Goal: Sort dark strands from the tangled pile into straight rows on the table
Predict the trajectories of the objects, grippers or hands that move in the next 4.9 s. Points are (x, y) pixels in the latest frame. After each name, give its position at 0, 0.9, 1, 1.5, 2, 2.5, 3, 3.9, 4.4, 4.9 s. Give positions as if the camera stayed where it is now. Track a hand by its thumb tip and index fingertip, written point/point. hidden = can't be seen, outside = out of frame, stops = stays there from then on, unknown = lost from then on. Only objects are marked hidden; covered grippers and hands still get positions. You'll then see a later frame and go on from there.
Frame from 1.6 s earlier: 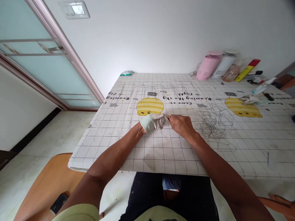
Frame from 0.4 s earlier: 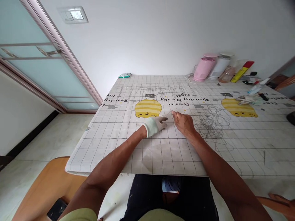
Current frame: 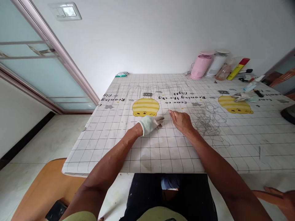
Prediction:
thin dark strand: (167, 112) (163, 117) (162, 117) (161, 115) (160, 116) (157, 116) (157, 119) (156, 120) (160, 120) (158, 123)
left hand: (160, 126)/(163, 123) (162, 117)/(165, 118) (161, 118)/(164, 121) (158, 115)/(161, 116) (158, 113)/(158, 117) (157, 115)/(156, 118) (158, 116)/(156, 119) (154, 111)/(150, 114) stops
right hand: (169, 112)/(175, 121) (163, 118)/(167, 125) (163, 119)/(165, 124) (163, 117)/(161, 121) (163, 117)/(159, 120) (163, 122)/(159, 116) (164, 125)/(159, 121) (165, 125)/(159, 124) (169, 123)/(167, 126) (161, 129)/(162, 131)

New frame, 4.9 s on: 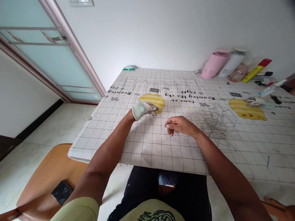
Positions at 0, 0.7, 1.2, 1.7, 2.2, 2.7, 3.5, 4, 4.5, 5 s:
thin dark strand: (162, 120) (164, 118) (167, 111) (166, 112) (163, 113) (164, 112) (163, 112) (163, 110) (165, 110) (169, 113)
left hand: (158, 108)/(157, 111) (162, 107)/(160, 113) (156, 99)/(157, 105) (155, 113)/(158, 110) unknown
right hand: (165, 126)/(166, 129) (167, 122)/(168, 127) (173, 115)/(174, 119) (170, 116)/(170, 117) (168, 119)/(167, 119) (167, 119)/(164, 116) (166, 120)/(163, 113) (168, 116)/(164, 111) (169, 116)/(165, 112) (173, 115)/(171, 117)

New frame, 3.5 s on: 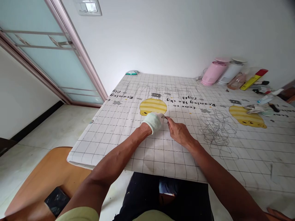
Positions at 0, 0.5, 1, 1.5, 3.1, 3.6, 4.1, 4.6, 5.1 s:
thin dark strand: (165, 117) (166, 115) (167, 115) (171, 118) (193, 96) (194, 95) (199, 94) hidden hidden
left hand: (159, 120)/(160, 121) (161, 115)/(162, 116) (162, 116)/(162, 115) unknown
right hand: (169, 125)/(165, 118) (171, 121)/(167, 116) (172, 121)/(167, 117) (175, 120)/(173, 122) (194, 95)/(193, 98) (193, 103)/(195, 102) (200, 99)/(203, 100) (236, 121)/(234, 119) (220, 128)/(220, 122)

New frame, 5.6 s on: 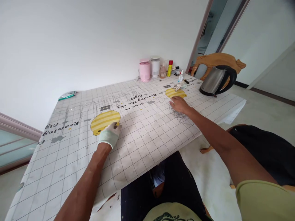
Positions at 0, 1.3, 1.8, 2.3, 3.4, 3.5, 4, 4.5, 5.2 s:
thin dark strand: (172, 107) (134, 133) (135, 132) (131, 133) (127, 136) (127, 137) (132, 143) (133, 139) (142, 128)
left hand: (120, 126)/(117, 124) (131, 131)/(131, 129) (132, 132)/(133, 132) (127, 128)/(128, 129) (120, 125)/(119, 133) (118, 127)/(119, 133) (126, 138)/(122, 142) (128, 131)/(125, 140) (113, 122)/(121, 118)
right hand: (169, 102)/(170, 101) (145, 143)/(134, 140) (137, 138)/(135, 135) (134, 129)/(135, 132) (135, 131)/(135, 136) (135, 132)/(136, 137) (136, 145)/(140, 147) (138, 142)/(140, 144) (150, 130)/(150, 131)

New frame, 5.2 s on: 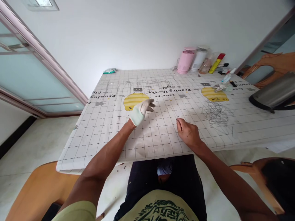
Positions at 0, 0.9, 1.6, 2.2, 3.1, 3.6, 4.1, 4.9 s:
thin dark strand: (171, 117) (169, 118) (172, 117) (183, 106) (183, 87) (180, 81) (180, 83) hidden
left hand: (150, 101)/(155, 101) (159, 117)/(163, 114) (162, 116)/(159, 106) (159, 112)/(155, 107) (156, 115)/(154, 109) (155, 116)/(155, 111) (154, 117)/(154, 111) (156, 113)/(154, 108)
right hand: (178, 121)/(176, 122) (173, 124)/(171, 126) (177, 121)/(173, 122) (186, 110)/(184, 113) (185, 89)/(183, 92) (182, 83)/(181, 85) (182, 83)/(183, 85) (236, 119)/(236, 122)

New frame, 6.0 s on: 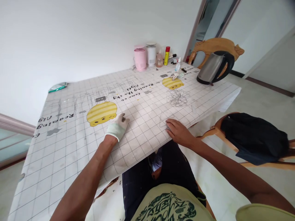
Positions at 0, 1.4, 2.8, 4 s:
thin dark strand: (164, 122) (164, 120) (126, 111) (129, 114)
right hand: (167, 130)/(163, 126) (167, 138)/(164, 129) (129, 102)/(128, 107) (128, 107)/(129, 114)

